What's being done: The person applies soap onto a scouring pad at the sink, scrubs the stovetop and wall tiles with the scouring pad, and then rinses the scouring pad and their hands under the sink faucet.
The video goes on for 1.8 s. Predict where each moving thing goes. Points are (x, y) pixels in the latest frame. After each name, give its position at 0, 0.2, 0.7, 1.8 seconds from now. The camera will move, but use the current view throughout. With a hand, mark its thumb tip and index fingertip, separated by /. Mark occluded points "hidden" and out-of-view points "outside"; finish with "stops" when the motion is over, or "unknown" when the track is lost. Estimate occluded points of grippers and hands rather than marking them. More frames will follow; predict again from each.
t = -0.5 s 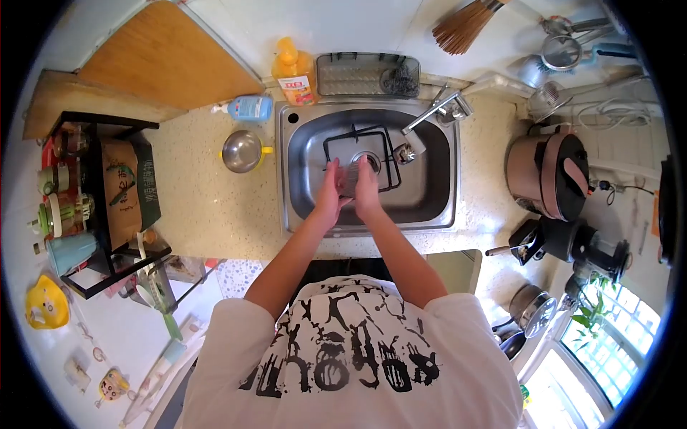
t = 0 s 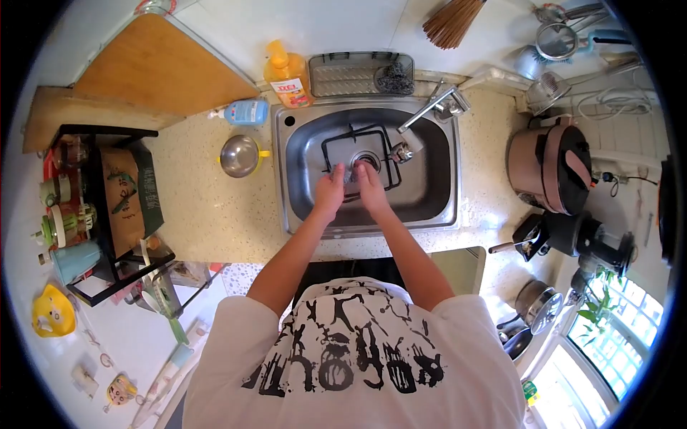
gray mesh scouring pad: (351, 187) (349, 188) (351, 194) (434, 380)
left hand: (339, 163)/(345, 182) (342, 166)/(338, 187) (345, 171)/(358, 179) (442, 375)/(444, 373)
right hand: (358, 166)/(355, 160) (358, 177)/(356, 172) (362, 191)/(363, 178) (431, 384)/(431, 381)

